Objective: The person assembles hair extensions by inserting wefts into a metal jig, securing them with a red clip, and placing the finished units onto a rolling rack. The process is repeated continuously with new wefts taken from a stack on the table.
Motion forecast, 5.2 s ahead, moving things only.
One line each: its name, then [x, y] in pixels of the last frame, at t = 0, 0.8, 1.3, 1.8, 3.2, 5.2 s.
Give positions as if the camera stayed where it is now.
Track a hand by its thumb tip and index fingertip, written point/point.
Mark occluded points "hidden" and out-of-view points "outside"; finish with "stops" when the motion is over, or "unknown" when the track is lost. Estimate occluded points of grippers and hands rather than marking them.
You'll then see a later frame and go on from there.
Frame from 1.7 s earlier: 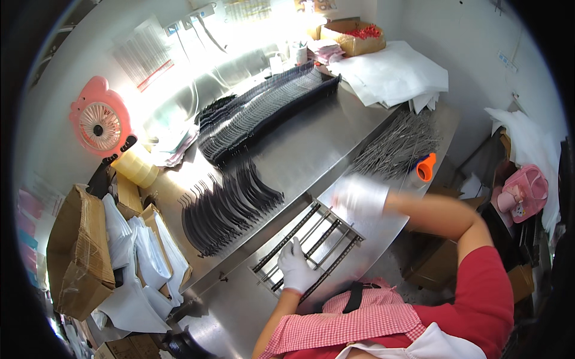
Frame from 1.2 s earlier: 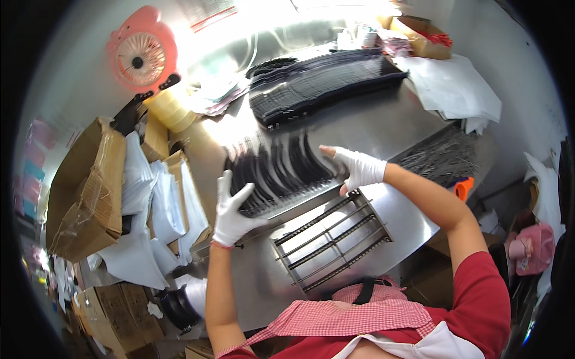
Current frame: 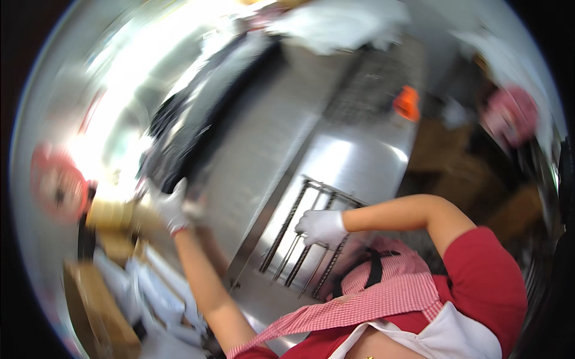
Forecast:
metal jig rack: [314, 238] [492, 266] [511, 286] hidden hidden hidden
metal jig rack: hidden hidden [482, 269] [460, 242] [182, 218] [207, 208]
bunch of curved black strips: hidden hidden hidden [447, 235] [192, 247] [219, 206]
red clip: hidden hidden hidden hidden [254, 217] [220, 237]
left hand: [186, 175]/[155, 168] [375, 203]/[382, 192] [396, 244]/[401, 234] [416, 235]/[419, 226] [240, 203]/[193, 260] [201, 231]/[171, 190]
right hand: [328, 244]/[315, 241] [487, 265]/[493, 263] [481, 260]/[483, 268] [463, 239]/[461, 245] [190, 140]/[170, 184] [363, 170]/[354, 169]

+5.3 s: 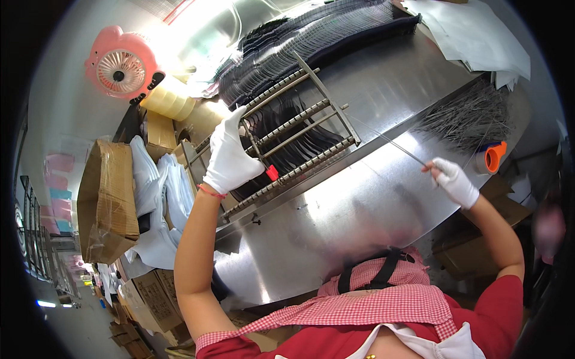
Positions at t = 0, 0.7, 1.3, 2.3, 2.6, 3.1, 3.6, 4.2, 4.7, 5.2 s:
metal jig rack: [271, 140] [274, 140] [291, 140] [355, 207] [352, 214] stops
bunch of curved black strips: [286, 144] [288, 141] [283, 151] [283, 151] [283, 151] [283, 151] [283, 151] [278, 139] [241, 158] [215, 107]
red clip: [271, 172] [269, 181] [254, 212] [371, 240] outside hidden hidden hidden hidden hidden
thin metal rod: [398, 147] [387, 149] [378, 150] hidden hidden hidden hidden hidden hidden hidden
dark translucent sheets: hidden hidden hidden [214, 199] [214, 199] [223, 179] [207, 177] hidden hidden hidden
left hand: [254, 158]/[242, 107] [250, 162]/[244, 110] [246, 188]/[203, 127] [361, 221]/[347, 191] [254, 212]/[226, 210] [229, 166]/[224, 172] [225, 158]/[224, 160] [291, 183]/[286, 161] [278, 172]/[261, 155] [236, 126]/[228, 112]
right hand: [427, 172]/[420, 168] [353, 117]/[347, 120] [403, 127]/[401, 129] [372, 240]/[379, 238] [474, 29]/[455, 26] [250, 169]/[242, 158] [250, 189]/[245, 182] [348, 183]/[313, 127] [278, 171]/[254, 147] [252, 158]/[250, 123]

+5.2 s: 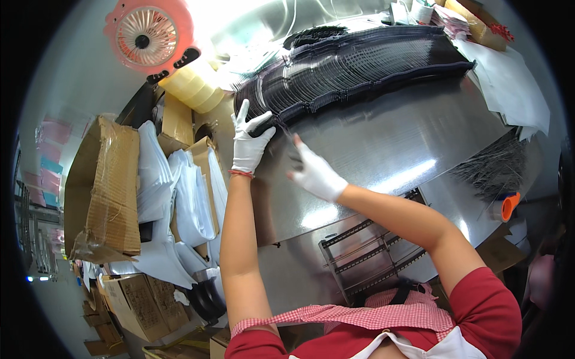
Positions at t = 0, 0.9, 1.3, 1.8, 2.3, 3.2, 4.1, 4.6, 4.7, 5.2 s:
metal jig rack: [377, 251] [433, 276] [440, 342] outside hidden hidden hidden hidden hidden hidden
metal jig rack: hidden hidden hidden hidden [428, 342] [473, 264] [389, 168] [357, 176] [359, 171] [356, 168]
bunch of curved black strips: hidden hidden hidden hidden [419, 335] hidden [364, 151] [344, 171] [348, 166] [347, 165]
red clip: hidden hidden hidden hidden [428, 351] hidden [393, 219] [344, 216] [341, 214] [337, 216]
thin metal rod: hidden hidden hidden hidden hidden hidden hidden [429, 169] [448, 156] [450, 136]
left hand: [272, 132]/[267, 115] [355, 159]/[335, 140] [424, 282]/[435, 277] [424, 314]/[430, 309] [410, 307]/[416, 299] [418, 285]/[416, 245] [373, 194]/[323, 153] [326, 192]/[323, 132] [318, 191]/[318, 131] [313, 189]/[321, 129]
right hand: [290, 175]/[294, 134] [426, 285]/[429, 276] [436, 340]/[439, 343] outside [430, 336]/[425, 337] [536, 199]/[495, 184] [492, 169]/[437, 151] [457, 146]/[450, 151] [485, 124]/[478, 133] [453, 78]/[449, 81]

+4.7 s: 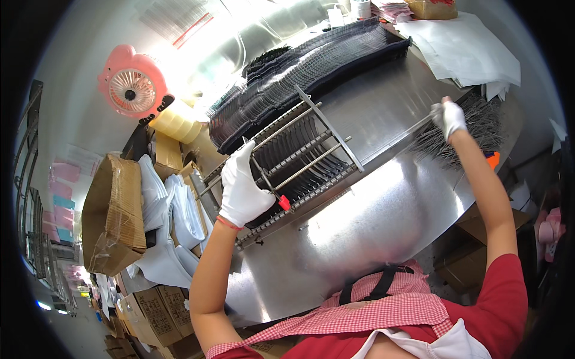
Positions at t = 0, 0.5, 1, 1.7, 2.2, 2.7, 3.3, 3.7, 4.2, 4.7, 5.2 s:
metal jig rack: [280, 165] [278, 165] [276, 163] [274, 170] [271, 167] [330, 245] [354, 226] [356, 224] [351, 234] stops
bunch of curved black strips: [292, 166] [291, 165] [286, 164] [291, 155] [282, 172] [282, 172] [282, 172] [282, 172] [282, 172] [257, 189] [206, 155]
red clip: [284, 203] [280, 205] [278, 194] [290, 201] [278, 192] [323, 298] [358, 256] hidden hidden hidden hidden
thin metal rod: [400, 136] [397, 118] hidden hidden hidden hidden hidden hidden hidden hidden hidden
left hand: [265, 188]/[250, 144] [260, 188]/[253, 142] [263, 181]/[249, 136] [274, 184]/[269, 136] [262, 177]/[255, 130] [299, 280]/[295, 243] [357, 243]/[345, 214] [363, 244]/[347, 213] [278, 231]/[250, 198] [294, 216]/[274, 195] [226, 171]/[214, 158]
right hand: [431, 95]/[426, 105] [385, 63]/[384, 67] [423, 187]/[411, 183] [331, 116]/[334, 117] [355, 159]/[355, 156] [451, 119]/[449, 117] [358, 260]/[365, 253] [389, 192]/[393, 190] [369, 184]/[341, 139] [292, 216]/[268, 202] [241, 191]/[232, 160]

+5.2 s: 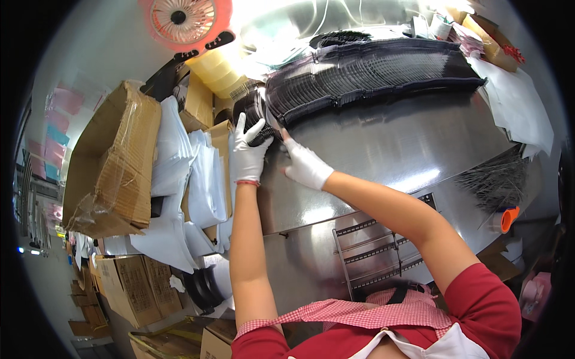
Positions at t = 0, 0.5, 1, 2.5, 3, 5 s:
metal jig rack: [386, 250] [387, 242] [417, 285] hidden hidden hidden
metal jig rack: hidden hidden hidden [392, 348] [399, 318] [364, 144]
bunch of curved black strips: hidden hidden hidden [409, 343] [412, 330] [425, 142]
left hand: [271, 140]/[263, 121] [279, 131]/[232, 107] [269, 115]/[259, 106] [395, 293]/[400, 289] [426, 304]/[431, 300] [406, 148]/[413, 92]
right hand: [285, 170]/[285, 130] [408, 261]/[387, 241] [423, 295]/[427, 285] [414, 345]/[409, 350] [425, 335]/[426, 335] [476, 98]/[468, 93]

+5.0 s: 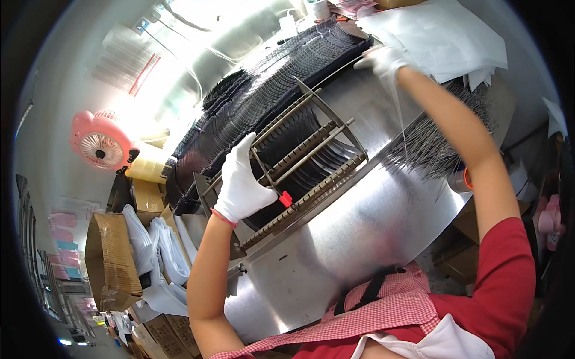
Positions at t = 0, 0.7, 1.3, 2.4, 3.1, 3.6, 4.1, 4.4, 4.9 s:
metal jig rack: [280, 169] [281, 157] [345, 188] [370, 252] [370, 252] [361, 251] [409, 278] [425, 303] [434, 317]
bunch of curved black strips: [292, 166] [304, 177] [304, 177] [320, 145] [399, 77] [400, 71] [400, 71] hidden hidden
left hand: [274, 182]/[257, 128] [276, 180]/[245, 118] [358, 248]/[294, 188] [321, 196]/[301, 158] [421, 99]/[414, 75] [428, 114]/[392, 75] [433, 198]/[443, 184] [396, 221]/[410, 200] [392, 218]/[404, 204]
right hand: [381, 61]/[370, 60] [461, 88]/[462, 83] [481, 20]/[483, 10] [372, 163]/[391, 130] [428, 77]/[430, 74] [380, 271]/[363, 252] [414, 305]/[422, 296] [429, 304]/[433, 308] [437, 316]/[441, 317]

